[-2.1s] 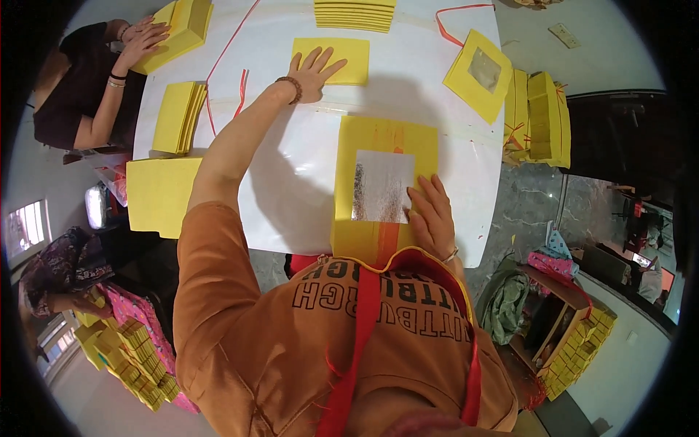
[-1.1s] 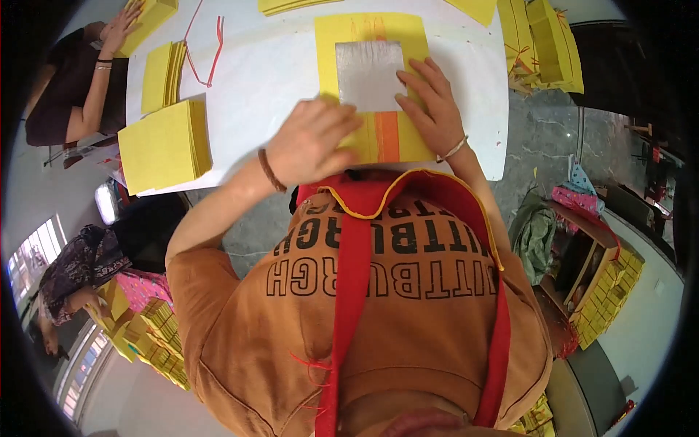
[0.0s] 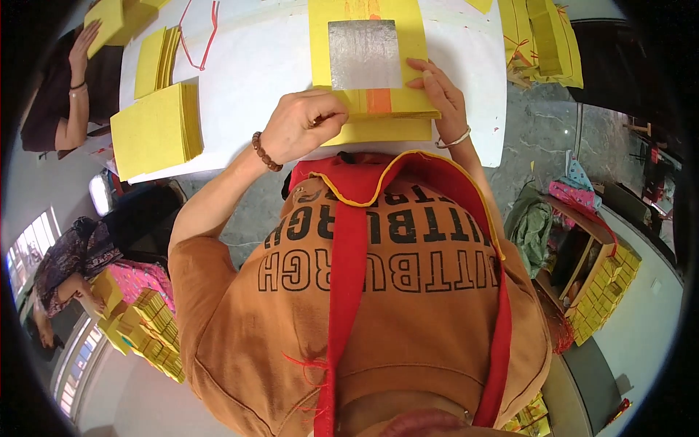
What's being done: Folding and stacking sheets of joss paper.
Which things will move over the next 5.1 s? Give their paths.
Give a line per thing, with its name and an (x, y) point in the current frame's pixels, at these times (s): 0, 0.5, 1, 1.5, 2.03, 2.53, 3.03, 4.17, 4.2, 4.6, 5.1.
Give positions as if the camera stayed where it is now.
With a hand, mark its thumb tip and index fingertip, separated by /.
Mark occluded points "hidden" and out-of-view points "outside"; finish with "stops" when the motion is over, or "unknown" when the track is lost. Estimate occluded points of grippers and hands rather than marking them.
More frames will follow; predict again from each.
yellow joss paper sheets with silver foil: (366, 63) (365, 61) (365, 60) (365, 60) (365, 59) (369, 60) (375, 82) (367, 65) (367, 64) (369, 47) (364, 52)
left hand: (339, 117)/(340, 114) (338, 109)/(339, 113) (336, 108)/(337, 114) (335, 109)/(337, 115) (335, 98)/(337, 104) (321, 97)/(343, 73) (328, 108)/(329, 97) (326, 74)/(323, 71) (325, 74)/(322, 70) (389, 94)/(399, 62) (386, 99)/(396, 70)
right hand: (426, 77)/(408, 85) (440, 74)/(409, 86) (443, 72)/(408, 85) unknown

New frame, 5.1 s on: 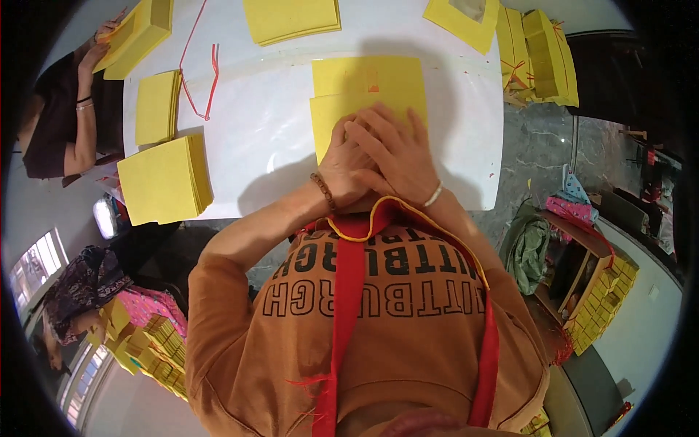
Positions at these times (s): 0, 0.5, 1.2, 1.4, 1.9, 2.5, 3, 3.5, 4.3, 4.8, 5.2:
yellow joss paper sheets with silver foil: (366, 126) (366, 128) (376, 129) (309, 18) (299, 7) (292, 21) stops
left hand: (386, 161)/(396, 133) (382, 171)/(379, 118) (357, 152)/(372, 123) (286, 62)/(301, 19) (292, 33)/(316, 12) (283, 40)/(313, 10) (319, 132)/(339, 108) (342, 206)/(348, 192) (326, 163)/(331, 162) (326, 161)/(330, 164) (331, 177)/(336, 164)
right hand: (361, 166)/(363, 123) (360, 150)/(369, 107) (436, 130)/(443, 92) (454, 133)/(456, 105) (409, 147)/(413, 120) (402, 160)/(402, 135) (395, 152)/(397, 134) (423, 137)/(400, 142) (399, 164)/(398, 129) (399, 163)/(398, 127) (408, 157)/(399, 143)

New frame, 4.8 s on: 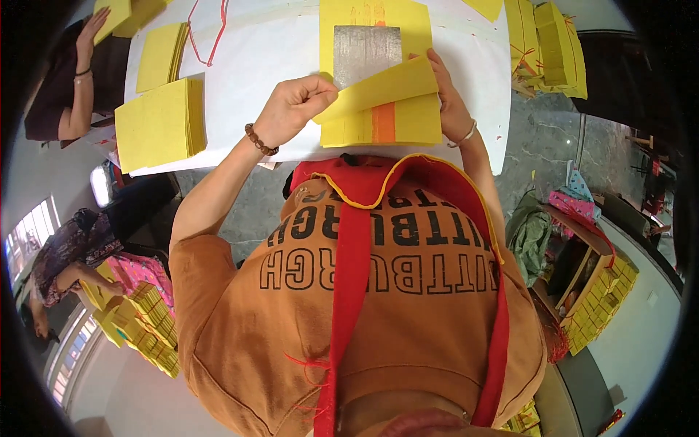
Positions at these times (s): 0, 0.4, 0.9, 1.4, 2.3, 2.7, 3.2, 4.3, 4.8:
yellow joss paper sheets with silver foil: (371, 66) (373, 62) (377, 81) (379, 70) (376, 74) (378, 69) (376, 69) (388, 61) outside
left hand: (329, 96)/(333, 101) (334, 105)/(340, 97) (327, 116)/(348, 94) (332, 82)/(336, 82) (335, 79)/(331, 87) (391, 88)/(399, 47) (391, 102)/(401, 61) (359, 84)/(383, 47) outside
right hand: (406, 107)/(405, 69) (416, 103)/(407, 86) (428, 115)/(418, 105) (415, 98)/(415, 81) (416, 87)/(421, 67) (413, 89)/(420, 68) (361, 111)/(362, 68) (452, 65)/(447, 37) (419, 94)/(418, 63)

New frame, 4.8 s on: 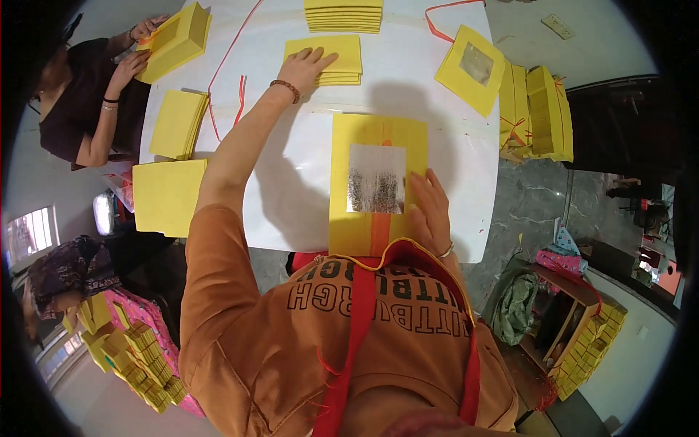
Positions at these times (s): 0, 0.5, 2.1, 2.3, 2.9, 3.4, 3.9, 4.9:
yellow joss paper sheets with silver foil: (325, 56) (323, 73) stops
yellow joss paper sheets with silver foil: (377, 179) (377, 179) (377, 182) (377, 183) (376, 181) (376, 179) (379, 178) (372, 201)
left hand: (315, 73)/(335, 54) (309, 83)/(338, 56) (340, 236)/(342, 232) (338, 232)/(339, 229) (332, 218)/(334, 222) (333, 212)/(336, 218) (341, 224)/(350, 185) (336, 218)/(336, 215)
right hand: (411, 207)/(414, 178) (401, 208)/(404, 187) (413, 197)/(399, 188) (420, 197)/(399, 189) (432, 204)/(399, 189) (399, 217)/(397, 194) (406, 207)/(400, 193) (403, 215)/(412, 188)

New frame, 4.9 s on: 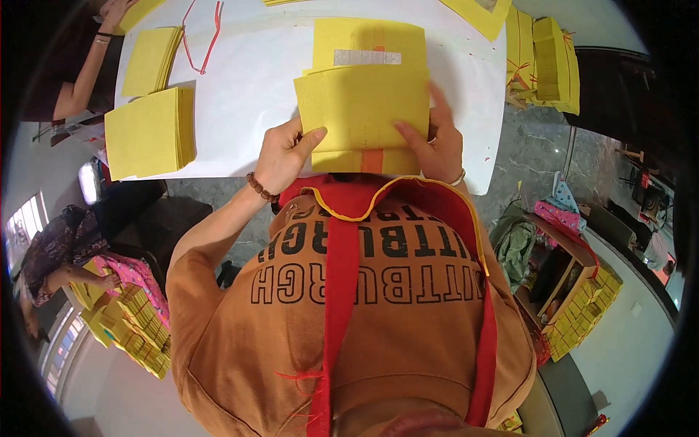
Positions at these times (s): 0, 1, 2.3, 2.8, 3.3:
left hand: (321, 130)/(322, 129) (308, 108)/(294, 89) (356, 138)/(349, 87) (358, 145)/(358, 94) (343, 119)/(364, 83)
right hand: (400, 123)/(409, 95) (398, 111)/(404, 93) (335, 138)/(348, 94) (365, 126)/(382, 76) (461, 76)/(443, 49)

